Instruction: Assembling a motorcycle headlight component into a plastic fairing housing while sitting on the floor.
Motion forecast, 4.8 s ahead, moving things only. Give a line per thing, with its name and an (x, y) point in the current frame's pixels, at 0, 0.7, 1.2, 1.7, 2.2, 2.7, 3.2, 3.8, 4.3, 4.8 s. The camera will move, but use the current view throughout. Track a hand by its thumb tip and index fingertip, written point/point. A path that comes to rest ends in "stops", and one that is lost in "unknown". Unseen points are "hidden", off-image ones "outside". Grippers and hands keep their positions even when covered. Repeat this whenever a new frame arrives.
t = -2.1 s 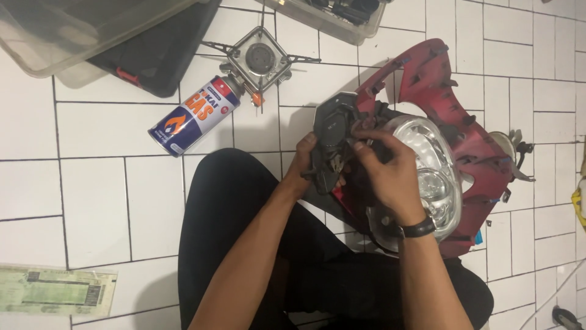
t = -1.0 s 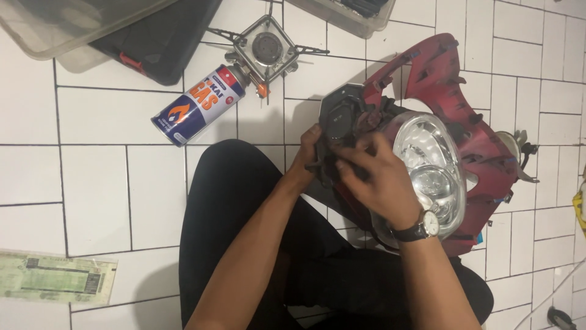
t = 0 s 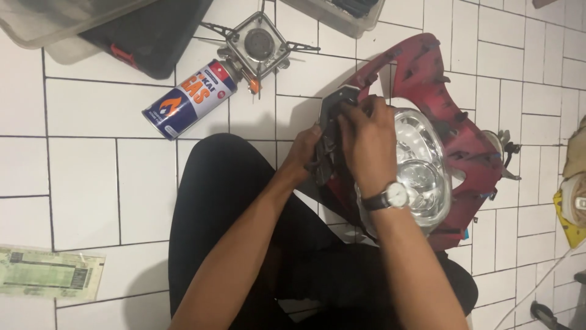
black turn signal housing: (333, 126) (330, 127) (322, 111) (323, 115) (342, 108) (331, 117) (328, 116) (336, 115) (338, 106) (348, 100)
black cloth: hidden (371, 175) (353, 151) (369, 149) (387, 214) (393, 157) (377, 108) (400, 138) (352, 107) (350, 138)
left hand: (318, 128)/(334, 141) (305, 112)/(346, 141) (294, 95)/(339, 123) (299, 100)/(339, 123) (318, 93)/(353, 122) (303, 95)/(344, 130) (306, 94)/(343, 131) (315, 96)/(348, 132) (322, 115)/(336, 129) (327, 120)/(334, 126)
right hand: (343, 122)/(344, 108) (382, 141)/(371, 151) (363, 134)/(357, 116) (359, 167)/(382, 128) (399, 204)/(408, 190) (416, 154)/(416, 145) (378, 113)/(384, 100) (397, 144)/(398, 128) (337, 130)/(349, 110) (345, 168)/(356, 143)

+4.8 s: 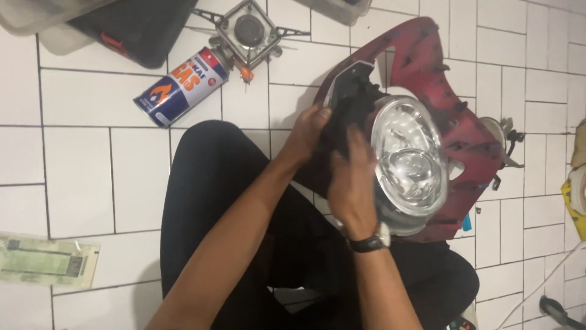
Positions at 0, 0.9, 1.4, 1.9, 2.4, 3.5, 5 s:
black turn signal housing: (346, 87) (339, 85) (324, 82) (322, 87) (325, 83) (361, 141) (320, 106)
black cloth: (346, 124) (462, 216) (314, 160) (320, 153) (337, 159) (395, 159) (425, 181)
left hand: (325, 108)/(333, 114) (333, 64)/(336, 72) (308, 77)/(318, 87) (302, 76)/(324, 93) (310, 90)/(317, 86) (362, 182)/(342, 112) (320, 125)/(304, 108)
right hand: (342, 154)/(352, 128) (510, 230)/(477, 208) (313, 171)/(321, 154) (312, 155)/(320, 146) (352, 156)/(352, 152) (429, 170)/(401, 145) (458, 197)/(455, 171)

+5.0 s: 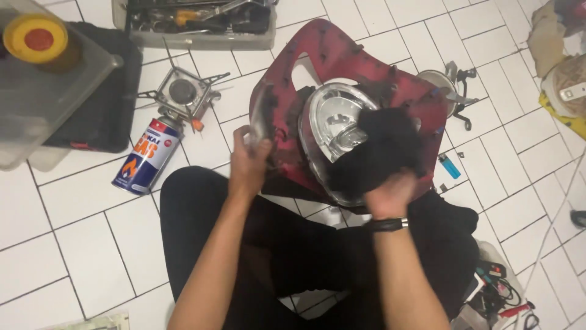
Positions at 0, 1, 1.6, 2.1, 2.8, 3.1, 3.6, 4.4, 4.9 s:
black turn signal housing: (264, 124) (250, 128) (246, 127) (271, 142) (269, 128) (282, 122) (267, 116) (271, 146) (233, 22)
black cloth: (380, 151) (279, 158) (277, 124) (293, 122) (494, 153) (493, 159) hidden hidden hidden
oval motorcycle headlight: (341, 133) (341, 133) (341, 133) (341, 133) (341, 133) (341, 133) (361, 134) (367, 135) (400, 96)
left hand: (266, 139)/(255, 130) (247, 133)/(259, 142) (257, 131)/(259, 131) (276, 143)/(270, 128) (284, 134)/(280, 124) (296, 143)/(285, 114) (283, 127)/(283, 118) (285, 152)/(291, 140) (245, 32)/(264, 47)
right hand: (414, 154)/(400, 133) (285, 165)/(289, 167) (276, 156)/(273, 146) (298, 124)/(298, 118) (541, 154)/(516, 128) (493, 158)/(497, 153) (409, 116)/(406, 123) (417, 113)/(398, 115) (445, 139)/(464, 57)

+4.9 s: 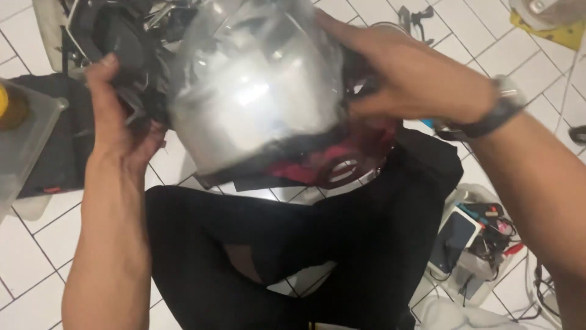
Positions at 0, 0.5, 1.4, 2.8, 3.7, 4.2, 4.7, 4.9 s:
black turn signal housing: (124, 50) (126, 71) (175, 119) (198, 143) (226, 181) (252, 172) (255, 176) (256, 179)
oval motorcycle headlight: (256, 82) (296, 78) (329, 88) (310, 81) (324, 79) (339, 59) (347, 74) (356, 72)
red plastic fairing: (334, 151) (334, 151) (334, 151) (334, 151) (284, 123) (302, 116) (322, 113) (326, 114)
black turn signal housing: hidden (432, 148) (387, 163) (391, 153) (382, 158) (394, 165) (411, 183) (418, 183)
left hand: (109, 63)/(153, 67) (52, 68)/(162, 57) (128, 120)/(183, 111) (169, 154)/(188, 145) (290, 185)/(284, 173) (297, 180)/(296, 171) (309, 174)/(303, 176) (309, 176)/(306, 174)
right hand: (348, 107)/(315, 12) outside (374, 60)/(397, 59) (358, 54)/(365, 71) (365, 53)/(369, 71) (405, 24)/(404, 36) (439, 26)/(458, 30) (449, 27)/(471, 43)

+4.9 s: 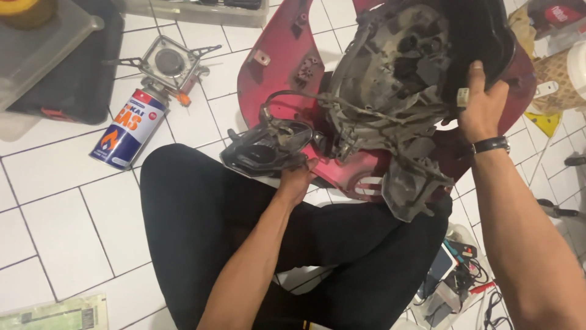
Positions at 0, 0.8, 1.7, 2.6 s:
black turn signal housing: (267, 148) (264, 173) (230, 141) (236, 79)
oval motorcycle headlight: (414, 72) (411, 55) (414, 65) (430, 87)
red plastic fairing: (357, 105) (374, 93) (379, 72) (410, 128)
black turn signal housing: (412, 186) (417, 178) (400, 191) (382, 219)
left hand: (314, 160)/(312, 158) (324, 165)/(315, 167) (304, 148)/(310, 138) (336, 150)/(317, 133)
right hand: (476, 65)/(482, 85) (471, 59)/(489, 50) (506, 46)/(506, 53) (495, 98)/(488, 83)

